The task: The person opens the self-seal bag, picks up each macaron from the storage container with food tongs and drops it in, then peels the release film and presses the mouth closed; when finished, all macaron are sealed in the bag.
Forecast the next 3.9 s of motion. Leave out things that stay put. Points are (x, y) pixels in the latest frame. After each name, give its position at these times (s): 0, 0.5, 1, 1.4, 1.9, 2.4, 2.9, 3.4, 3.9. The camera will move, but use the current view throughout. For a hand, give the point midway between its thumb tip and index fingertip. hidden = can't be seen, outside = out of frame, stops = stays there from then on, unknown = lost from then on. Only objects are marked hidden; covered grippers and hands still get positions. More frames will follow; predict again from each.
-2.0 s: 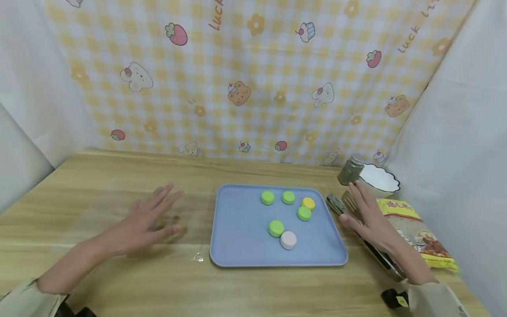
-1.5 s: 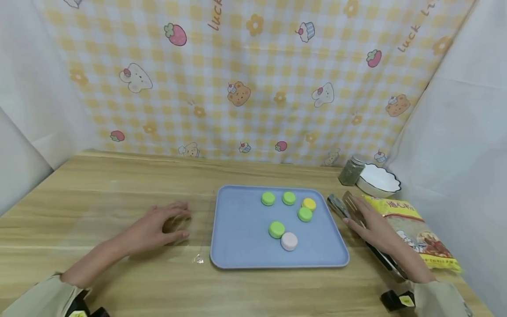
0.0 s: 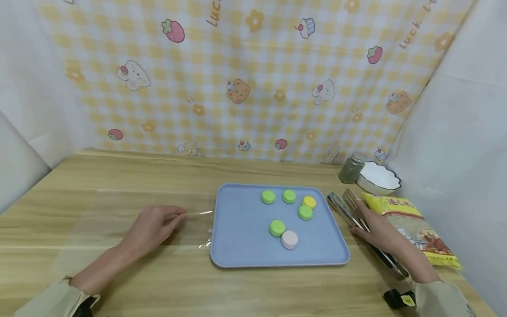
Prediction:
metal food tongs: (365, 232) (365, 232) (365, 232) (365, 232) (366, 233) (367, 219) (350, 204) (347, 212) (344, 211)
right hand: (354, 215) (353, 215) (353, 215) (353, 215) (360, 235) (362, 222) (354, 212) (353, 219) (350, 219)

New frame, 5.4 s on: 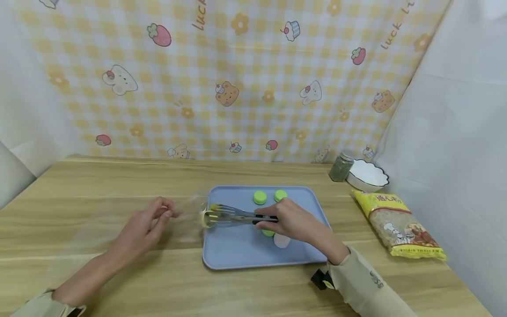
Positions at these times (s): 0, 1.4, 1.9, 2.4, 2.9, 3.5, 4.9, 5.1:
clear self-seal plastic bag: (131, 229) (129, 229) (131, 230) (130, 231) (132, 231) (134, 231) (143, 225) (139, 226)
metal food tongs: (242, 217) (223, 222) (226, 220) (230, 211) (220, 218) (195, 224) (160, 223) (152, 228)
yellow macaron: (207, 217) (186, 225) (187, 224) (190, 212) (181, 221) hidden (118, 230) (110, 238)
left hand: (167, 213) (158, 206) (164, 211) (166, 214) (156, 206) (169, 214) (167, 213) (165, 212)
right hand: (250, 223) (233, 227) (236, 226) (240, 219) (230, 225) (205, 231) (163, 223) (161, 233)

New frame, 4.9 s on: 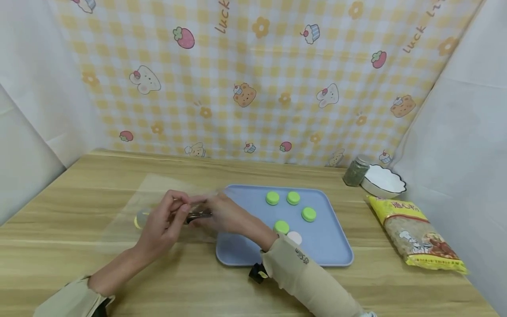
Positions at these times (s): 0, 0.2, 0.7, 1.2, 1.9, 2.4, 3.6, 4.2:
clear self-seal plastic bag: (162, 217) (159, 217) (160, 218) (158, 219) (169, 219) (172, 219) stops
metal food tongs: (177, 217) (170, 221) (155, 226) (185, 223) (342, 202) (360, 207) (346, 219) (344, 219)
yellow macaron: (139, 220) (132, 227) (117, 234) (122, 232) stops
right hand: (180, 216) (178, 225) (169, 228) (199, 231) (353, 216) (375, 216) (364, 226) (366, 226)

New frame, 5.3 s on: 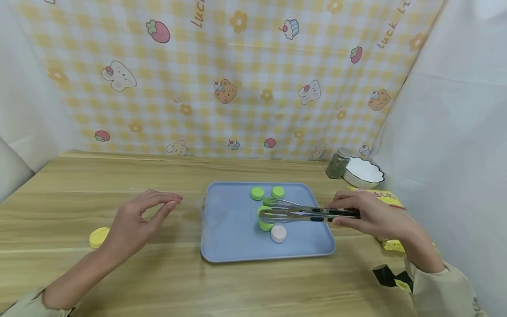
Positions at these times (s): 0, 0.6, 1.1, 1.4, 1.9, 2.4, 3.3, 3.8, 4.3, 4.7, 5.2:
metal food tongs: (309, 212) (269, 211) (240, 210) (222, 212) (205, 213) (190, 216) (170, 216) (162, 213) (158, 212) (163, 208) (178, 204)
green macaron: (265, 212) (227, 215) (198, 211) (183, 213) (168, 213) (148, 212) (134, 212) (126, 213) (123, 213) (129, 207) (132, 201)
right hand: (327, 218) (289, 217) (256, 214) (241, 217) (222, 219) (207, 221) (185, 220) (180, 220) (177, 220) (177, 218) (184, 210)

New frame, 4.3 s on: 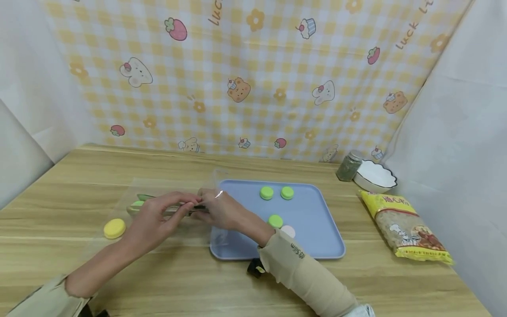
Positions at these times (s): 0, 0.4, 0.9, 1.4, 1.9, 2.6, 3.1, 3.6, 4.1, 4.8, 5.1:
metal food tongs: (170, 207) (175, 203) (189, 199) (234, 200) (305, 194) (323, 198) (322, 203) (322, 201) (325, 199) (320, 194) (308, 195)
green macaron: (137, 206) (143, 200) (146, 195) (146, 195) (146, 195) hidden hidden hidden hidden hidden hidden
green macaron: (288, 192) (288, 192) (288, 192) (288, 192) (288, 192) (288, 192) (288, 192) (288, 192) (291, 191) (283, 186) (267, 187)
left hand: (190, 207) (189, 206) (186, 204) (185, 199) (183, 197) stops
right hand: (188, 215) (188, 213) (195, 206) (248, 208) (319, 202) (341, 206) (342, 213) (343, 213) (345, 207) (342, 202) (330, 204)

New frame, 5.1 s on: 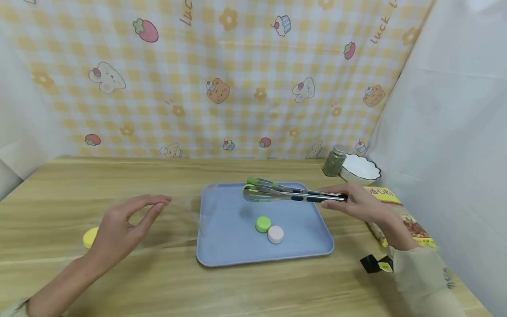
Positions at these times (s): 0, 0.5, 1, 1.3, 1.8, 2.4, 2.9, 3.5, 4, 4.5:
metal food tongs: (294, 194) (261, 208) (247, 208) (223, 209) (198, 211) (182, 215) (174, 217) (172, 217) (169, 219) (242, 218)
green macaron: (250, 188) (215, 210) (202, 210) (179, 211) (148, 215) (136, 217) (134, 218) stops
right hand: (317, 200) (285, 209) (269, 210) (249, 210) (223, 212) (204, 216) (196, 217) (194, 219) (192, 220) (259, 218)

